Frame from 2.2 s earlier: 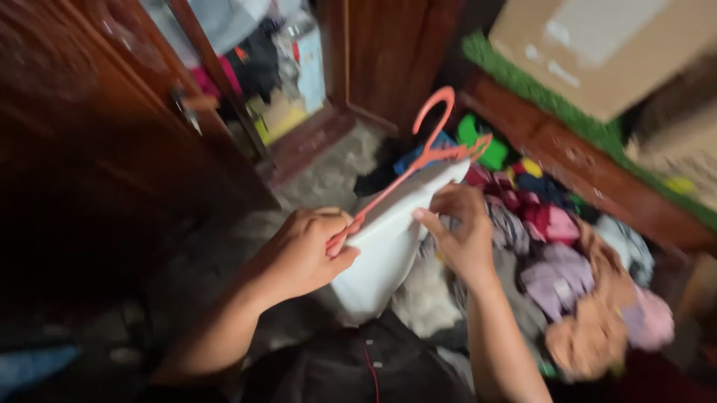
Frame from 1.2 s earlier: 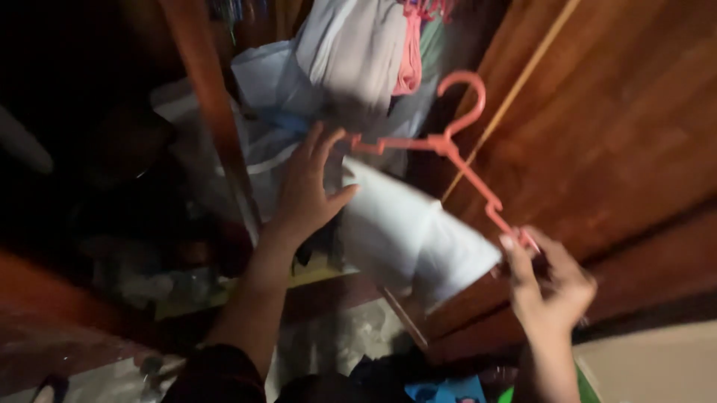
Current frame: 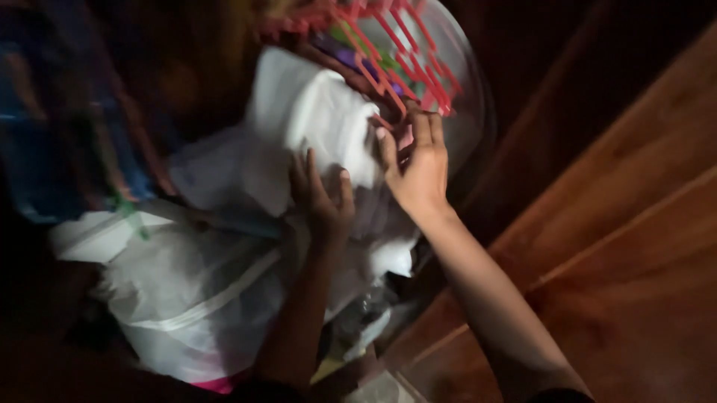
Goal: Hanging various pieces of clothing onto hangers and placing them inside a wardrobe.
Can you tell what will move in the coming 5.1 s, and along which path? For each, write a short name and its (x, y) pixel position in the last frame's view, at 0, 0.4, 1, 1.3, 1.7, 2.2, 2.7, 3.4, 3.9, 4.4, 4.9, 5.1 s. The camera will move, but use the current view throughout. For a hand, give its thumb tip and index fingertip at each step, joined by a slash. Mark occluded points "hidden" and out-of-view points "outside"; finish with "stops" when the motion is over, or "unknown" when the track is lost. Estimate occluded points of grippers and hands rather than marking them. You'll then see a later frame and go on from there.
white folded cloth: (308, 121) (337, 163) hidden hidden hidden hidden hidden hidden hidden hidden hidden hidden
left hand: (345, 174)/(309, 151) (457, 292)/(456, 277) outside outside unknown
right hand: (386, 133)/(408, 103) (467, 292)/(490, 277) outside outside outside unknown

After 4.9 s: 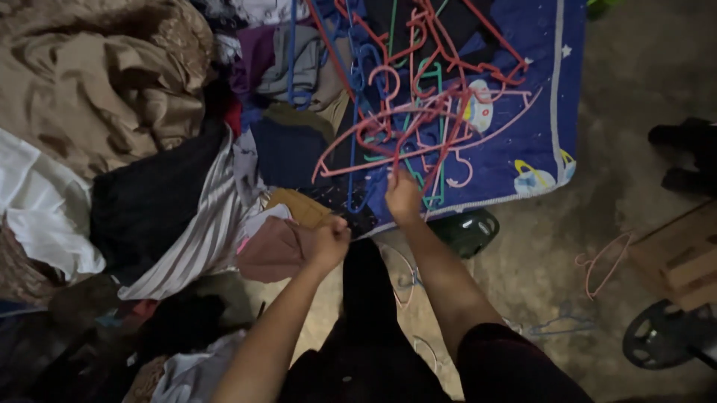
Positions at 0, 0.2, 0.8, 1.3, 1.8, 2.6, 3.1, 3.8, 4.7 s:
red plastic hanger: (423, 140) (424, 141) (356, 232) (199, 378) outside outside outside outside outside
left hand: (346, 227)/(342, 226) (349, 228)/(345, 225) (336, 245)/(344, 236) outside/(208, 402) outside outside outside outside outside
right hand: (387, 180)/(389, 176) (402, 182)/(402, 186) (361, 269)/(347, 278) outside outside outside outside outside outside

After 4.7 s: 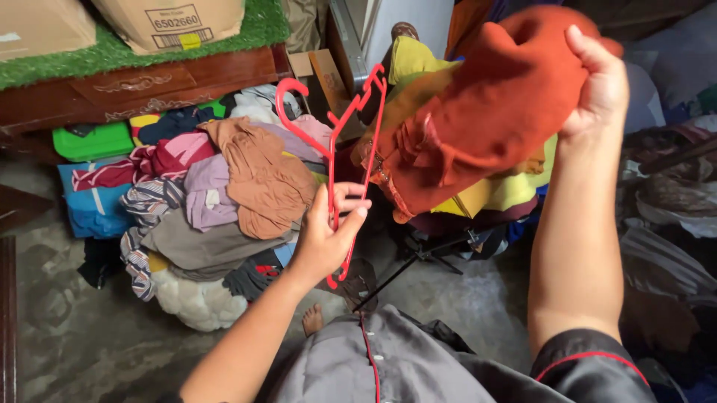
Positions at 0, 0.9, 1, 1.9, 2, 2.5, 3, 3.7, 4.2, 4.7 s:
red plastic hanger: (350, 174) (294, 189) (305, 196) (298, 197) (294, 203) (316, 211) (309, 181) (318, 188) (304, 195) (256, 174)
red-orange cloth: (487, 106) (363, 163) (347, 166) (321, 222) (318, 235) (366, 231) (324, 211) (351, 216) (319, 208) (305, 193)
orange cloth with grey stripes: (448, 123) (448, 123) (448, 123) (448, 123) (448, 123) (448, 123) (448, 123) (447, 120) (458, 116) (452, 107)
left hand: (361, 210)/(355, 194) (309, 273)/(288, 214) (303, 279)/(293, 254) (291, 254)/(281, 257) (286, 252)/(278, 257) (307, 270)/(299, 268) (305, 245)/(302, 256) (316, 234)/(310, 243) (311, 230)/(308, 239) (297, 216)/(284, 211)
right hand: (574, 29)/(540, 25) (315, 220)/(305, 201) (312, 218)/(304, 205) (339, 273)/(342, 264) (349, 229)/(358, 213) (388, 154)/(392, 172) (483, 163)/(508, 153) (524, 104)/(525, 126) (543, 84)/(562, 93) (506, 21)/(491, 22)

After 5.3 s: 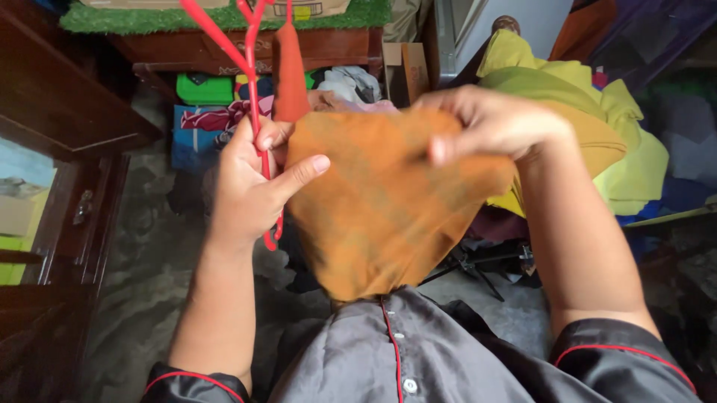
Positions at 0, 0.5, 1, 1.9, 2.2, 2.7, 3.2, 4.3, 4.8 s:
red plastic hanger: (263, 95) (302, 110) (311, 110) (380, 118) (380, 114) (404, 171) (438, 157) (369, 150) (365, 130)
red-orange cloth: (290, 78) (317, 126) (340, 153) hidden hidden hidden hidden hidden hidden
orange cloth with grey stripes: (387, 201) (396, 174) (479, 147) (404, 171) (423, 166) (418, 204) (386, 197) (394, 218) (375, 167)
left hand: (322, 165)/(275, 148) (306, 153)/(306, 143) (309, 140)/(314, 143) (351, 191)/(362, 167) (365, 231)/(383, 160) (369, 226)/(337, 212) (391, 192)/(378, 198) (347, 173)/(333, 201) (351, 152)/(348, 185)
right hand: (426, 154)/(402, 136) (462, 147)/(432, 131) (554, 132)/(537, 88) (420, 175)/(488, 74) (448, 174)/(522, 75) (379, 202)/(359, 188) (362, 121)/(341, 109) (387, 153)/(385, 131) (374, 200)/(399, 177)

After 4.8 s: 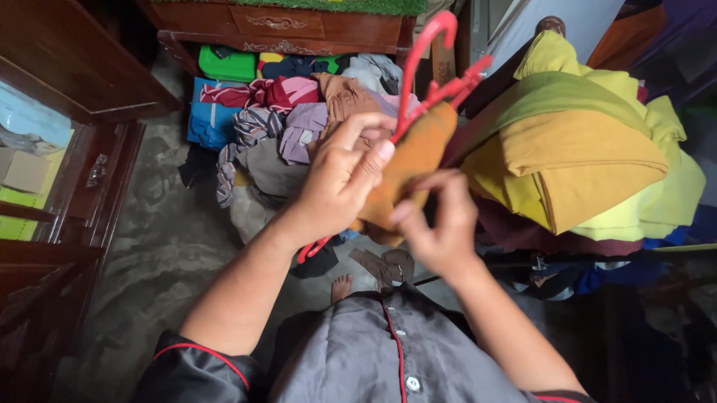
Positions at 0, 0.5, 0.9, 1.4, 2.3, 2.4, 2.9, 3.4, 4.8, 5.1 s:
red plastic hanger: (403, 129) (414, 124) (428, 111) (456, 123) (336, 229) (313, 232) (105, 263) outside outside hidden
orange cloth with grey stripes: (409, 168) (415, 170) (419, 182) (447, 176) (353, 283) (343, 275) (122, 296) outside outside outside
left hand: (387, 151)/(377, 183) (396, 141)/(387, 172) (395, 133)/(409, 124) (424, 134)/(443, 134) (302, 268)/(308, 311) (279, 274)/(284, 317) (84, 306)/(110, 296) outside outside outside
right hand: (400, 201)/(429, 180) (354, 247)/(348, 229) (401, 275)/(395, 252) (417, 230)/(425, 210) (397, 199)/(395, 197) (388, 188)/(387, 187) (183, 218)/(179, 190) (32, 206)/(41, 163) outside outside

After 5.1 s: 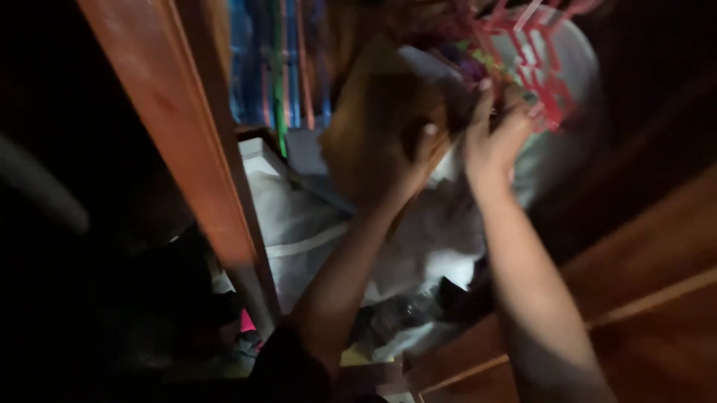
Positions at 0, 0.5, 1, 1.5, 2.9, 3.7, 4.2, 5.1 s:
red plastic hanger: (476, 56) (457, 59) (437, 59) (437, 59) hidden hidden hidden hidden
orange cloth with grey stripes: (381, 123) (387, 123) (403, 107) (403, 107) hidden hidden hidden hidden
thin pink hanger: hidden (305, 73) (306, 60) (320, 32) outside hidden hidden hidden
left hand: (433, 131)/(414, 117) (433, 161)/(400, 129) (374, 165)/(352, 138) (369, 167)/(350, 144) outside unknown
right hand: (487, 86)/(482, 99) (465, 96)/(470, 89) (299, 63)/(306, 54) (332, 54)/(322, 22) outside unknown

